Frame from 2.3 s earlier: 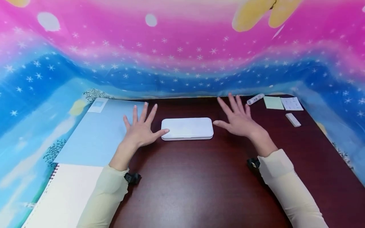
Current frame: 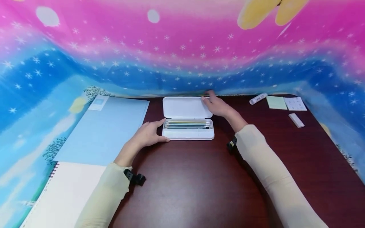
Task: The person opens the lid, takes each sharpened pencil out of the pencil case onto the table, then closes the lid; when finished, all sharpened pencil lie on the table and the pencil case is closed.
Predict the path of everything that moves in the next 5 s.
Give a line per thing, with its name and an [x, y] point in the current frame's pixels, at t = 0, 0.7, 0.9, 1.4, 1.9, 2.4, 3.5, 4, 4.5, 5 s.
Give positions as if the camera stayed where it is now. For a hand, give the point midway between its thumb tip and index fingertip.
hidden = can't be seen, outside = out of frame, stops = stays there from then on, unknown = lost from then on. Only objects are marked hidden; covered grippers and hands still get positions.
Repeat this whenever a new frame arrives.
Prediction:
pale green pencil: hidden hidden hidden hidden hidden hidden [187, 123] [195, 120] [217, 117] [236, 119]
right hand: [200, 95] [202, 105] [203, 109] [200, 109] [201, 107] [199, 121] [200, 123] [212, 119] [232, 117] [247, 119]

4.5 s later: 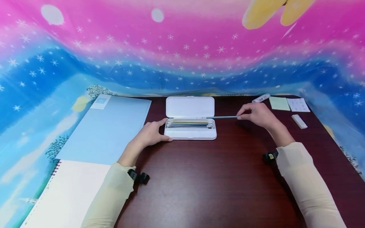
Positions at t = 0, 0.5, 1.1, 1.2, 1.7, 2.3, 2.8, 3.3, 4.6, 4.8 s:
pale green pencil: [220, 117] [239, 120] [242, 121] stops
dark blue pencil: [190, 125] [190, 125] [190, 125] [190, 125] [190, 125] [190, 125] [190, 125] [190, 125] [203, 117] [211, 117]
right hand: [235, 117] [249, 120] [252, 121] [252, 122] [251, 122] [237, 115] [210, 119] [201, 124] [220, 118] [226, 117]

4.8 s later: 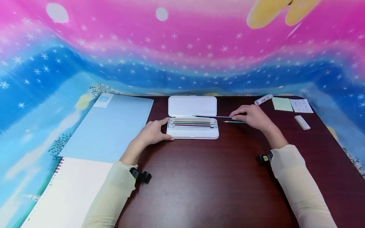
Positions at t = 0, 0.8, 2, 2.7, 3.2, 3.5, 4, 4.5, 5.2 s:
dark blue pencil: [214, 117] [243, 120] [245, 122] stops
right hand: [229, 117] [258, 121] [258, 123] [229, 116] [209, 121] [207, 123] [203, 128] [204, 128] [209, 123]

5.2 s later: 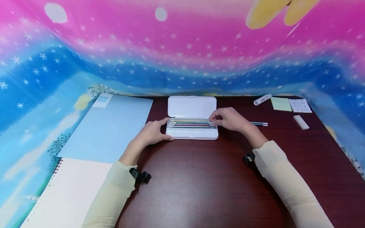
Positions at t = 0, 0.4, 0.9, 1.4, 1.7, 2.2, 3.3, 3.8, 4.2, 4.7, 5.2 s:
teal pencil: [194, 122] [208, 120] [230, 118] [242, 123] [244, 124] stops
right hand: [208, 123] [224, 119] [244, 118] [256, 123] [258, 124] [256, 125] [234, 120] [211, 122] [203, 126] [201, 128] [202, 124]

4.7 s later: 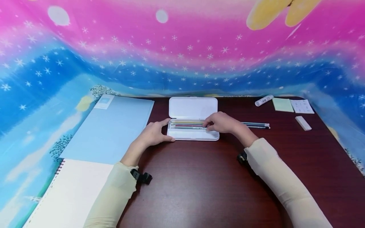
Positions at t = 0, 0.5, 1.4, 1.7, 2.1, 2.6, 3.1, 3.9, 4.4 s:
light blue pencil: [193, 128] [193, 124] [219, 117] [231, 120] [243, 125] [246, 127] stops
right hand: [202, 129] [203, 125] [232, 118] [243, 120] [254, 125] [258, 127] [257, 127] [232, 119] [207, 123]

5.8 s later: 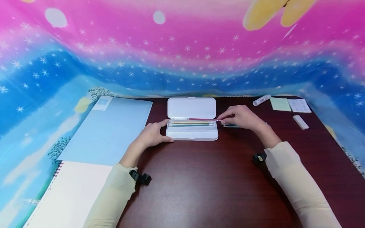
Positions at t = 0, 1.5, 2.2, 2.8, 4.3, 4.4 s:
pink pencil: [202, 120] [242, 126] [245, 128] stops
right hand: [216, 121] [253, 127] [255, 129] [238, 121] [201, 127] [203, 125]

